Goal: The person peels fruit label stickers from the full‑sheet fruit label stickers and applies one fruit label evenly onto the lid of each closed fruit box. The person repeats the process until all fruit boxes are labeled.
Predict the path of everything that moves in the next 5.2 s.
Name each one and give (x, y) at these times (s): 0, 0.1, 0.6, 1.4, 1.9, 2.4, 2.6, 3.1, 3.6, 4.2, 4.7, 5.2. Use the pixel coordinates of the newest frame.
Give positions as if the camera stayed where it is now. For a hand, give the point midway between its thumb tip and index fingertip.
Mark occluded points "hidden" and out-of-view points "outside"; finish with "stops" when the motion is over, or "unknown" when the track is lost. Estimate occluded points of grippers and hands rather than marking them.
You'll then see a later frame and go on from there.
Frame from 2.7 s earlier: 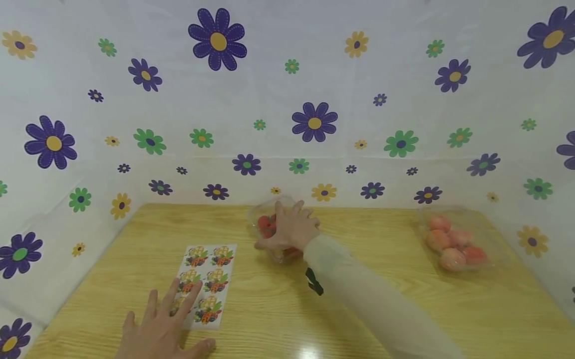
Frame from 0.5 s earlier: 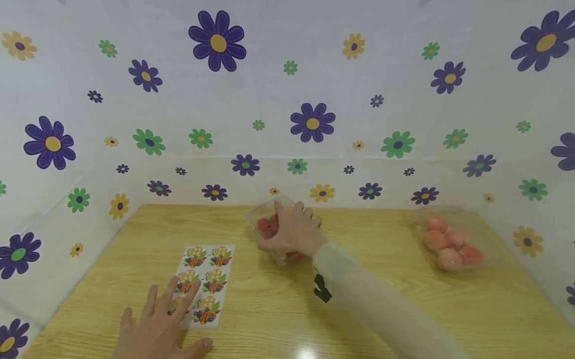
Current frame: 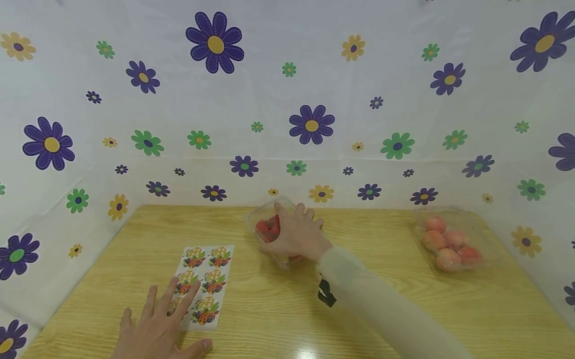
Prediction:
clear plastic box of strawberries: (280, 233) (281, 234) (281, 236) (286, 241) (289, 246) (293, 250) (294, 251) (300, 253) (303, 257) (306, 260) (309, 270) (313, 277)
right hand: (259, 222) (259, 223) (262, 227) (268, 230) (270, 235) (271, 237) (273, 238) (278, 241) (282, 245) (284, 250) (286, 261) (290, 268)

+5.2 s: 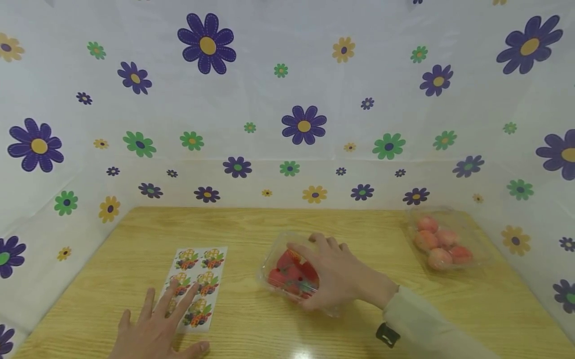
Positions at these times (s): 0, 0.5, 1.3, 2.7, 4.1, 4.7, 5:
clear plastic box of strawberries: (306, 275) (311, 281) (321, 290) (323, 297) stops
left hand: (201, 303) (202, 302) (203, 303) (201, 307) (174, 273) (177, 276) (178, 280)
right hand: (284, 267) (289, 274) (301, 286) (300, 297) (354, 272) (359, 269) (359, 269)

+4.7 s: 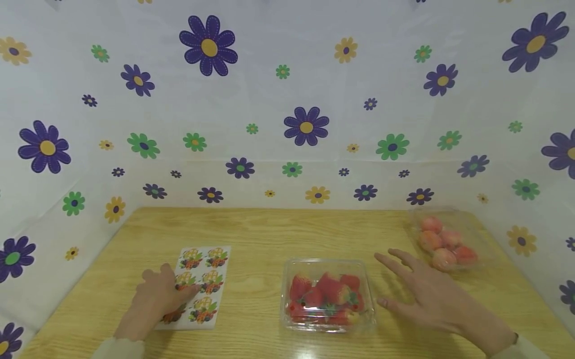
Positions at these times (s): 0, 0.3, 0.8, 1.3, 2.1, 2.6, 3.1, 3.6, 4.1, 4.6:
sheet of fruit label stickers: (198, 285) (194, 287) (202, 277) (217, 268) (234, 290) (239, 298) (238, 301) (244, 299) (244, 302) (243, 305)
single fruit label sticker: (217, 258) (213, 258) (214, 245) (233, 235) (258, 261) (262, 267) (259, 271) (264, 268) (261, 270) (261, 275)
left hand: (181, 276) (182, 280) (182, 265) (195, 253) (209, 260) (214, 262) (215, 247) (220, 248) (232, 255) (248, 255)
right hand: (361, 270) (362, 271) (362, 270) (353, 262) (279, 242) (263, 250) (259, 252) (262, 249) (256, 256) (254, 260)

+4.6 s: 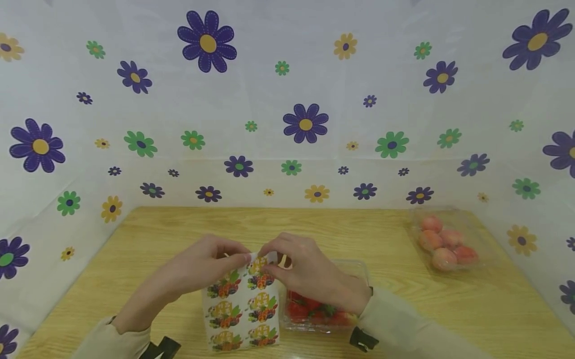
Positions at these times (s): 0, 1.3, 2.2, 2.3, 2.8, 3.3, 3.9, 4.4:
sheet of fruit label stickers: (243, 304) (248, 311) (238, 296) (240, 292) (234, 277) (233, 272) (230, 281) (236, 283)
left hand: (247, 254) (250, 256) (248, 267) (248, 266) (247, 260) (247, 259) (248, 259) (239, 260)

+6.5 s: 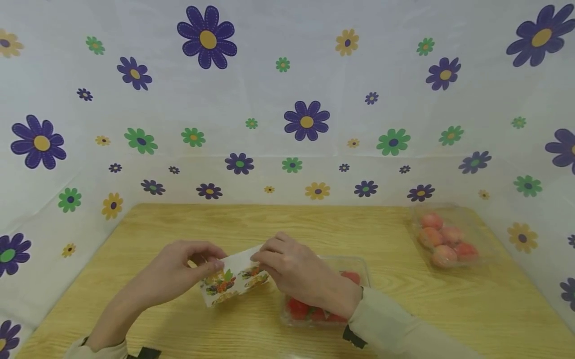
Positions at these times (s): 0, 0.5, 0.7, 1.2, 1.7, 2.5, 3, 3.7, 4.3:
sheet of fruit label stickers: (235, 275) (229, 263) (227, 264) (213, 260) (210, 261) (204, 251) (201, 251) (196, 249) (196, 248)
single fruit label sticker: (254, 269) (254, 266) (251, 266) (261, 260) (278, 252) (320, 248) (322, 247) (318, 251) (323, 261)
left hand: (222, 256) (213, 244) (211, 242) (202, 237) (192, 229) (170, 229) (201, 256) (191, 254) (214, 274)
right hand: (250, 259) (249, 266) (248, 267) (255, 253) (272, 245) (315, 239) (317, 241) (316, 243) (318, 249)

